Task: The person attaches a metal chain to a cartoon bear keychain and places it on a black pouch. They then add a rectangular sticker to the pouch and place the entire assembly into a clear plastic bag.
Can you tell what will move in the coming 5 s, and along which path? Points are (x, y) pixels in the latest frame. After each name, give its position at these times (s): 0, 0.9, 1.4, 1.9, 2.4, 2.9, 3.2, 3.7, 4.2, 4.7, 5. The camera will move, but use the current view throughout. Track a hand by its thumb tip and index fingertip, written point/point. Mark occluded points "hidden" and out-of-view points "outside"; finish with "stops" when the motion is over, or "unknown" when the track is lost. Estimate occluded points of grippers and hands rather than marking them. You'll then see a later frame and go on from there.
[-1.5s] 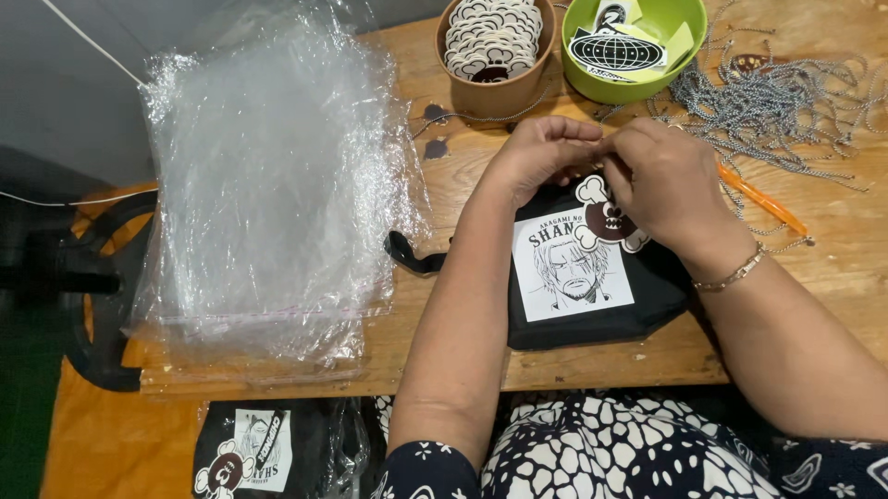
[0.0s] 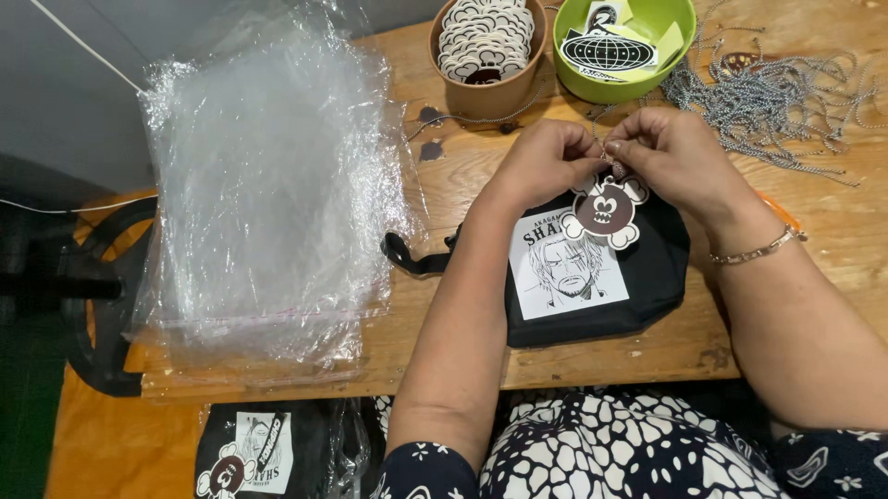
brown cartoon crossbones tag with chain: (604, 211) (602, 208) (613, 211) (614, 211) (609, 210) (595, 210) (597, 209) (598, 212) (599, 212) (589, 199) (590, 205)
left hand: (604, 161)/(578, 169) (591, 162)/(585, 169) (598, 163)/(587, 171) (599, 164)/(578, 175) (579, 155)/(562, 171) (582, 155)/(562, 168) (590, 150)/(574, 168) (603, 148)/(571, 167) (586, 144)/(589, 154) (596, 150)/(593, 154) (590, 156)/(597, 155)
right hand: (607, 146)/(607, 148) (616, 167)/(609, 142) (600, 178)/(613, 166) (611, 175)/(625, 178) (603, 186)/(617, 184) (587, 178)/(597, 175) (593, 160)/(599, 161) (596, 167)/(586, 160) (597, 159)/(589, 165) (604, 157)/(603, 147) (598, 158)/(602, 146)

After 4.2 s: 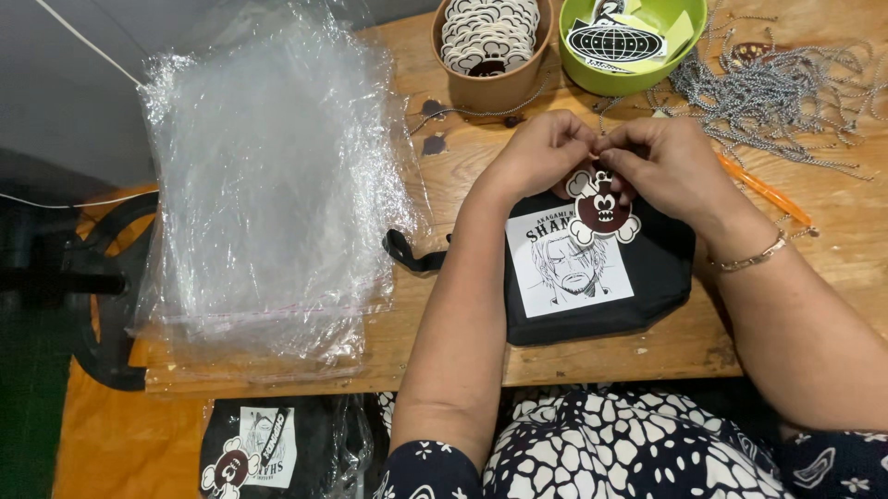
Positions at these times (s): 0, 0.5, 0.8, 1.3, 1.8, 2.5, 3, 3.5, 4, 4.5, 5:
left hand: (591, 138)/(594, 148) (602, 144)/(598, 148) (596, 150)/(603, 149) (591, 155)/(589, 162) (611, 165)/(594, 171) (596, 165)/(603, 161) (598, 173)/(599, 172) (605, 162)/(604, 167) (606, 157)/(605, 155) (609, 149)/(608, 150) (608, 157)/(611, 134)
right hand: (602, 153)/(594, 160) (609, 151)/(609, 141) (603, 152)/(608, 140) (613, 150)/(611, 137) (613, 155)/(612, 145) (609, 160)/(609, 153) (620, 159)/(616, 156) (625, 143)/(622, 136) (616, 145)/(616, 124) (618, 158)/(618, 161) (619, 142)/(616, 156)

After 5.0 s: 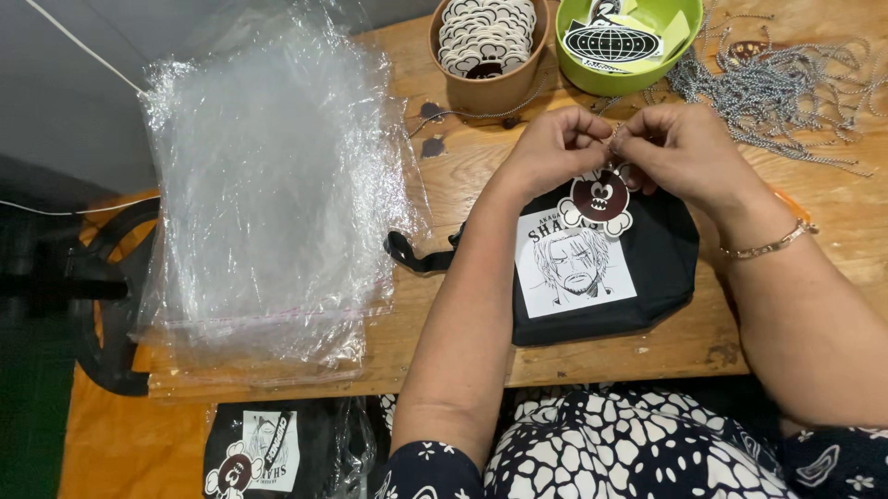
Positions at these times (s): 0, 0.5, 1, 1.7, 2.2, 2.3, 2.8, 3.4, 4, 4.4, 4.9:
brown cartoon crossbones tag with chain: (599, 195) (603, 198) (603, 196) (604, 199) (610, 197) (610, 197) (608, 200) (610, 201) (608, 200) (613, 199) (617, 201)
left hand: (606, 157)/(608, 134) (613, 155)/(598, 160) (612, 157)/(609, 147) (613, 156)/(614, 147) (602, 147)/(595, 149) (603, 142)/(592, 147) (621, 141)/(610, 139) (621, 124)/(611, 139) (608, 149)/(606, 149) (606, 139)/(622, 136) (613, 133)/(606, 145)
right hand: (617, 142)/(613, 156) (612, 142)/(619, 153) (619, 145)/(623, 150) (616, 144)/(622, 150) (615, 146)/(624, 143) (622, 144)/(616, 129) (625, 125)/(624, 135) (609, 146)/(618, 154) (619, 138)/(623, 138) (626, 140)/(629, 136) (627, 137)/(623, 133)

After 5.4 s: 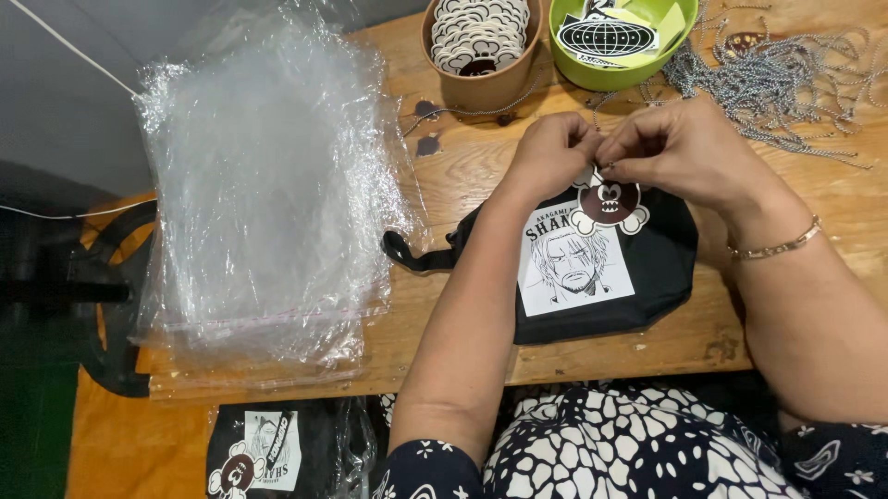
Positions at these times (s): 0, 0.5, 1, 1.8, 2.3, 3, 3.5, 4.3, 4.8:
brown cartoon crossbones tag with chain: (609, 198) (608, 198) (609, 198) (617, 198) (620, 199) (630, 198) (632, 195) (634, 193) (641, 200)
left hand: (593, 138)/(590, 151) (613, 135)/(592, 150) (609, 125)/(609, 142) (617, 157)/(596, 164) (609, 162)/(611, 140) (604, 141)/(600, 155) (607, 145)/(604, 157) (600, 144)/(588, 163) (626, 165)/(619, 159)
right hand: (605, 175)/(606, 165) (608, 152)/(614, 145) (602, 143)/(606, 148) (612, 144)/(616, 144) (611, 154)/(612, 147) (621, 146)/(613, 143) (624, 139)/(614, 137) (628, 186)/(635, 190) (636, 131)/(657, 142)

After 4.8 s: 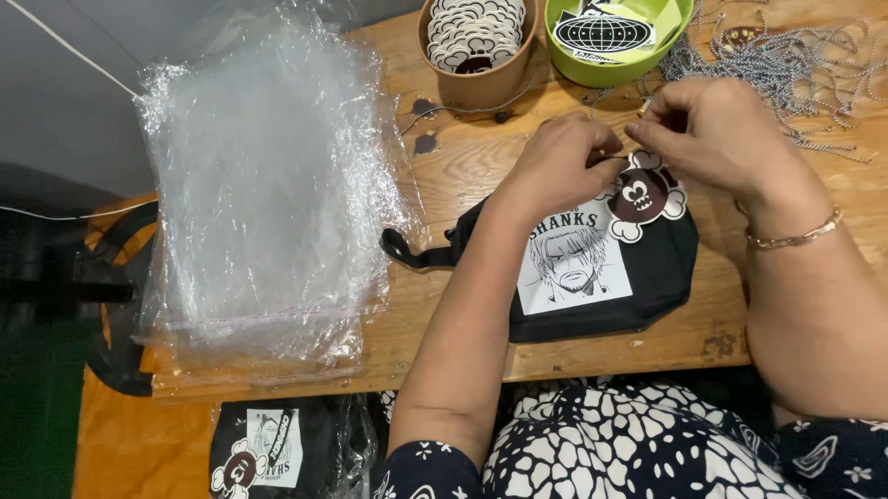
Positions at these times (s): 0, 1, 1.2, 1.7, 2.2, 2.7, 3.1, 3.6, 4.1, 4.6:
brown cartoon crossbones tag with chain: (638, 195) (609, 211) (602, 213) (621, 219) (632, 220) (665, 217) (630, 226) (625, 224) stops
left hand: (623, 161)/(617, 155) (645, 260)/(568, 168) (650, 273)/(577, 180) (661, 273)/(607, 162) (625, 251)/(566, 181) (633, 269)/(599, 193) (636, 269)/(605, 188) (643, 272)/(595, 189) (582, 118)/(587, 113) (592, 63)/(598, 50)
right hand: (633, 127)/(654, 137) (601, 198)/(600, 169) (612, 226)/(586, 177) (636, 220)/(626, 195) (604, 216)/(600, 167) (646, 189)/(638, 160) (647, 209)/(651, 179) (641, 217)/(637, 187) (657, 84)/(648, 83) (628, 25)/(632, 31)

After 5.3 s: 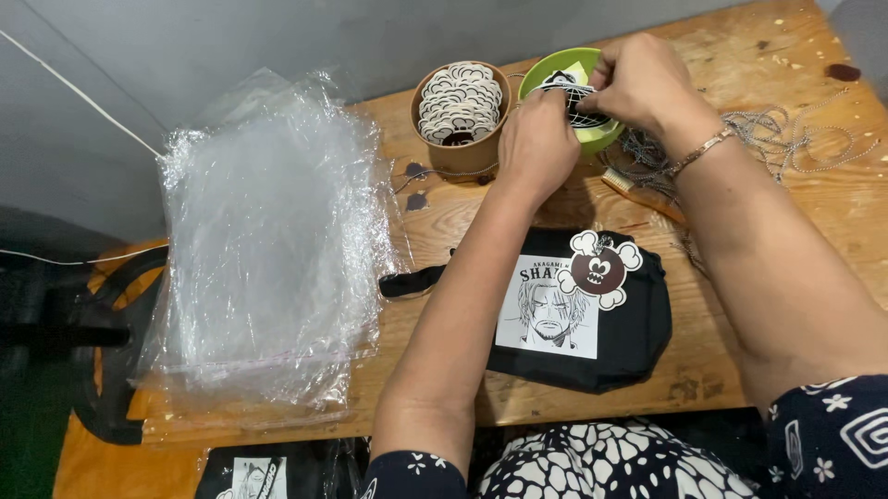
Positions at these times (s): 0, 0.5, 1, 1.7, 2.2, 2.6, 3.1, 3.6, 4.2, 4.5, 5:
brown cartoon crossbones tag with chain: (598, 270) (598, 270) (598, 270) (598, 270) (598, 270) (598, 270) (598, 270) (598, 270) (598, 270) (598, 270) (580, 271)
black sticker with white YEAH lettering: (572, 91) (581, 81) (579, 73) (588, 53) (572, 124) (562, 234) (539, 278) (525, 302) (513, 323) (515, 331) (517, 331)
oval globe sticker: (583, 114) (581, 122) (571, 123) (568, 125) (562, 129) (557, 133) (557, 133) (557, 133) hidden hidden hidden
left hand: (556, 121)/(560, 114) (564, 99)/(563, 83) (565, 98)/(562, 87) (556, 101)/(548, 90) (520, 86)/(543, 118) (527, 242)/(530, 228) (510, 266)/(512, 268) (483, 301)/(495, 282) (483, 338)/(487, 306) (513, 350)/(494, 303) (513, 339)/(494, 298)
right hand: (580, 107)/(600, 96) (592, 87)/(599, 65) (602, 69)/(604, 72) (615, 43)/(621, 54) (606, 109)/(611, 106) (594, 217)/(589, 219) (560, 260)/(566, 265) (548, 284)/(559, 277) (541, 328)/(551, 297) (541, 336)/(549, 303) (557, 282)/(564, 270)

